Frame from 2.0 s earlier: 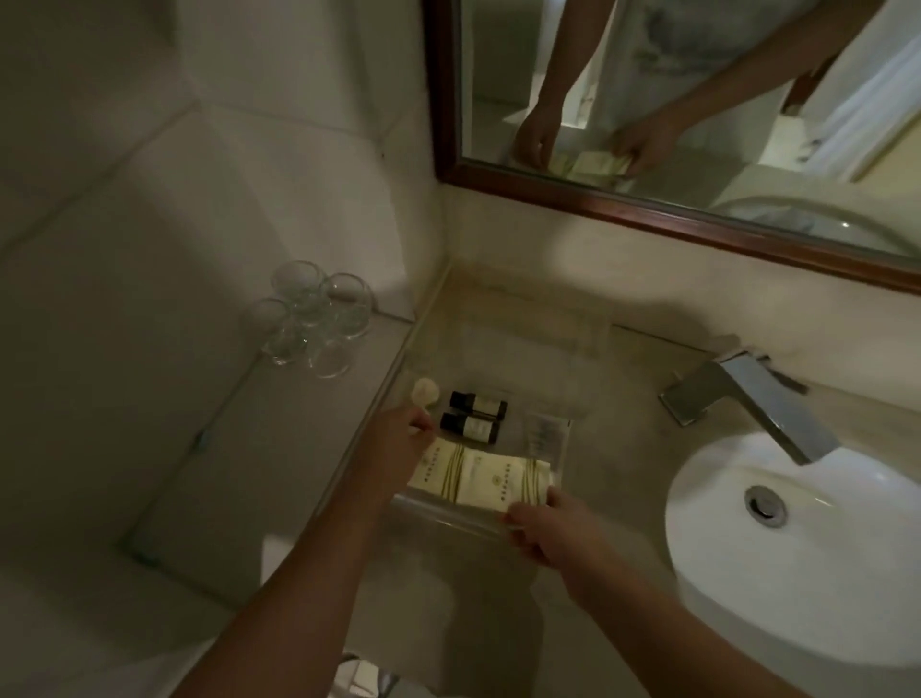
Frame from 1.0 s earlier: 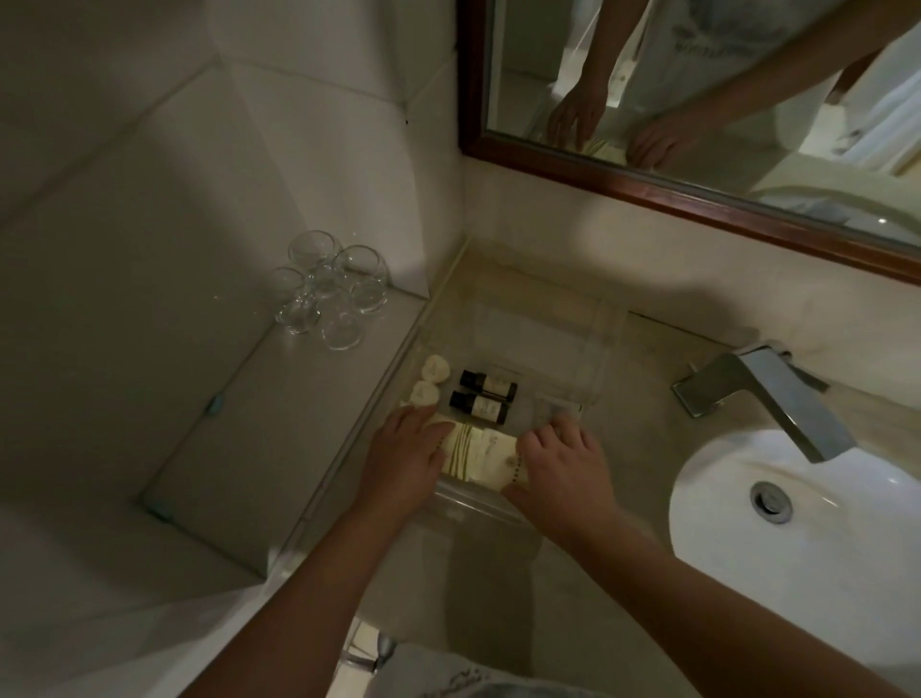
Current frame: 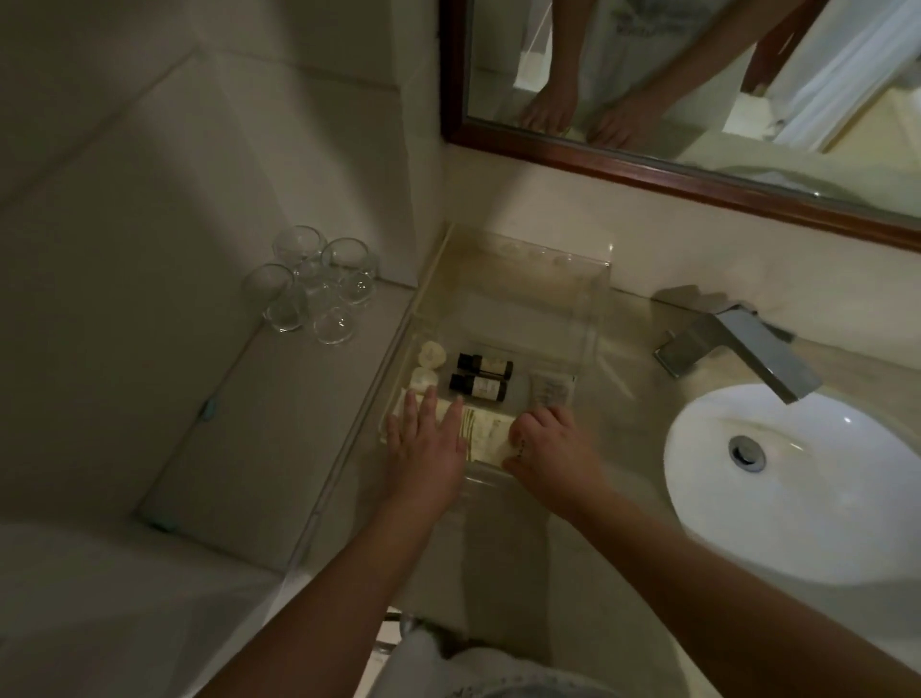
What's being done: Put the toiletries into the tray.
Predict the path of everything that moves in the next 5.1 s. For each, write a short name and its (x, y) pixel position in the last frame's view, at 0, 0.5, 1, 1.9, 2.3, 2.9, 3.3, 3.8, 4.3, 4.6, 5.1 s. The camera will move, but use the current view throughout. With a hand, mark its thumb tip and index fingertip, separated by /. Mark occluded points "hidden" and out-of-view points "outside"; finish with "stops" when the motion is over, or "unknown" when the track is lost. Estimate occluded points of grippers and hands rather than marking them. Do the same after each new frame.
long yellow toiletry packet: hidden hidden outside outside outside outside outside (727, 650) (555, 417) (495, 362) (481, 350)
long yellow toiletry packet: hidden hidden outside outside outside outside outside (744, 616) (657, 480) (563, 409) (482, 397)
left hand: (460, 434)/(453, 390) (641, 524)/(623, 460) outside outside outside outside outside (605, 592)/(601, 582) (471, 411)/(467, 409) (449, 358)/(450, 348) (435, 337)/(432, 327)
right hand: (502, 457)/(511, 432) (736, 585)/(747, 562) outside outside outside outside outside (687, 532)/(656, 525) (635, 428)/(627, 431) (579, 416)/(575, 418) (511, 409)/(503, 412)

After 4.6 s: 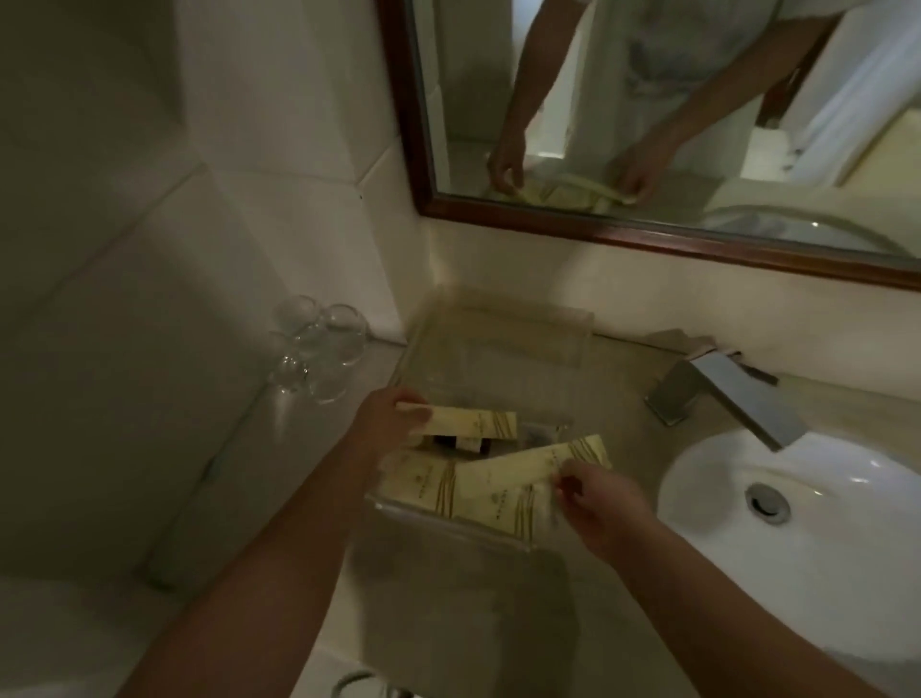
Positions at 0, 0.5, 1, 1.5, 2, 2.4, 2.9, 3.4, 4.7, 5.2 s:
square yellow toiletry packet: (494, 508) (494, 508) (494, 508) (494, 508) (494, 508) (494, 508) (494, 508) (501, 528) (484, 602) (484, 632)
long yellow toiletry packet: (530, 466) (451, 459) (456, 436) (457, 431) (456, 432) (466, 435) (464, 437) (469, 445) (461, 440) (452, 445)
left hand: (429, 415)/(429, 406) (419, 394)/(417, 384) (408, 395)/(404, 391) (410, 387)/(413, 387) (415, 390)/(415, 384) (408, 393)/(410, 387) (422, 385)/(425, 378) (458, 429)/(470, 407) (462, 451)/(467, 403) (431, 457)/(425, 413)
right hand: (559, 470)/(555, 473) (490, 464)/(483, 468) (481, 463)/(476, 468) (492, 458)/(482, 460) (489, 448)/(480, 458) (515, 451)/(499, 458) (508, 454)/(494, 458) (500, 456)/(490, 477) (468, 455)/(485, 437) (498, 622)/(474, 578)

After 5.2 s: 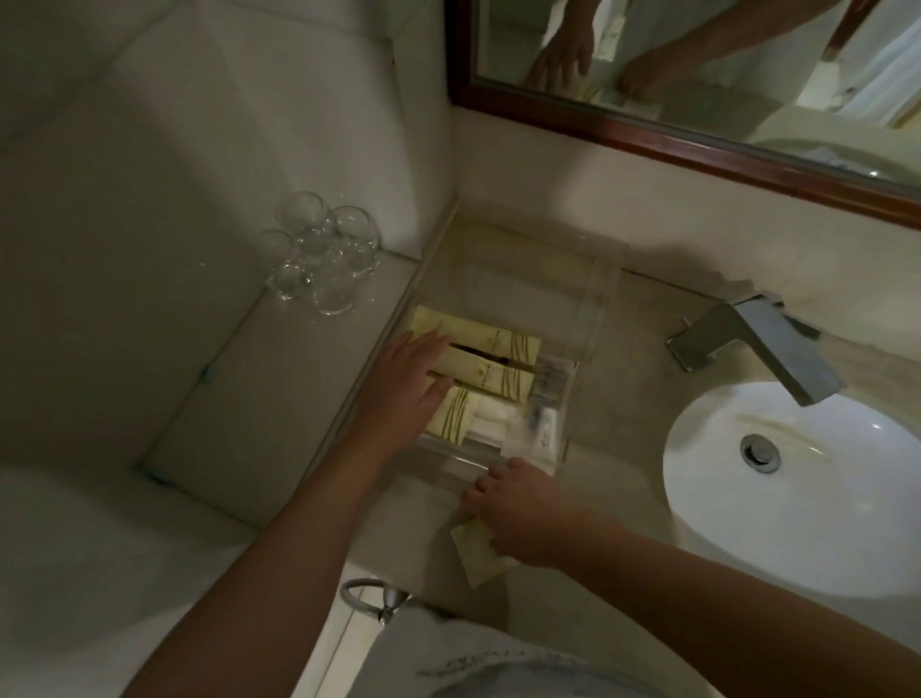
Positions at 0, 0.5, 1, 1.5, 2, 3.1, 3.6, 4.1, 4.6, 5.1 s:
square yellow toiletry packet: (485, 547) (480, 450) (501, 430) (518, 437) stops
small white toiletry packet: hidden hidden hidden hidden outside outside outside outside (665, 507) (553, 395)
left hand: (446, 379)/(444, 334) (415, 396)/(419, 363) (456, 413)/(462, 395) (667, 495)/(677, 477) outside outside outside outside (502, 526)/(508, 519) (507, 388)/(518, 377)
right hand: (498, 539)/(477, 498) (489, 448)/(492, 436) (507, 420)/(504, 393) (730, 549)/(741, 521) outside outside outside outside (592, 428)/(602, 430) (554, 375)/(585, 365)

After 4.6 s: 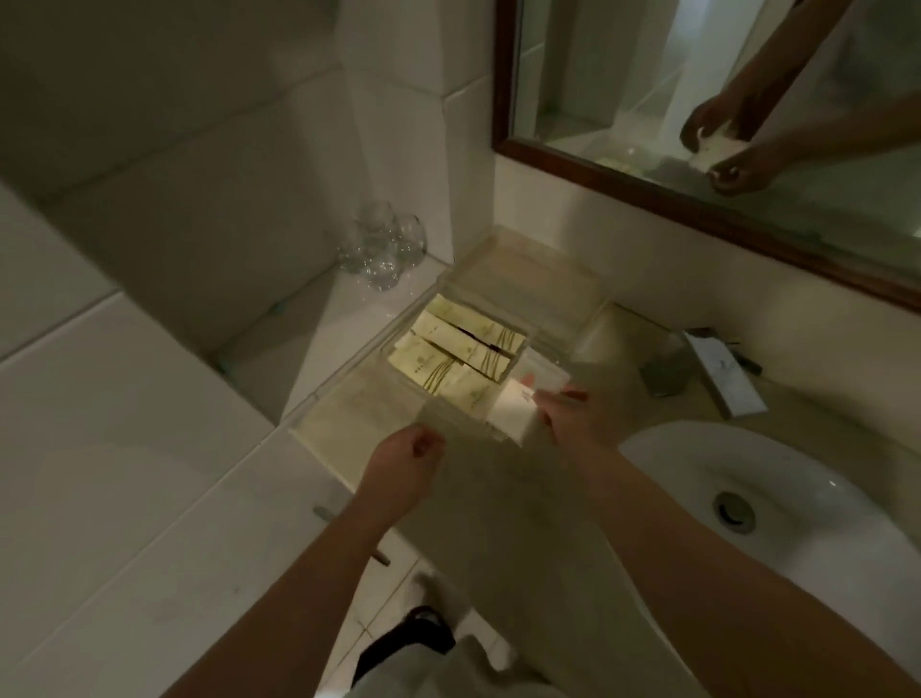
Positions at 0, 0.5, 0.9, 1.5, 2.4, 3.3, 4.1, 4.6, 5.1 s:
small white toiletry packet: (525, 394) (480, 321) (486, 309) (487, 309) (468, 285) (459, 244) stops
clear plastic tray with lid: (466, 360) (466, 360) (466, 360) (466, 360) (466, 360) (465, 351) (483, 333) (488, 317) (503, 299)
left hand: (440, 448)/(446, 445) (479, 356)/(492, 353) (500, 379)/(515, 364) (502, 372)/(514, 348) (490, 357)/(495, 322) (394, 329)/(404, 324) (412, 311)/(425, 306) (427, 302)/(440, 292) (453, 314)/(438, 269)
right hand: (532, 392)/(541, 398) (524, 360)/(552, 359) (507, 381)/(517, 353) (513, 383)/(528, 355) (507, 372)/(531, 350) (518, 389)/(508, 385) (537, 367)/(528, 370) (536, 351)/(537, 348) (510, 363)/(574, 338)

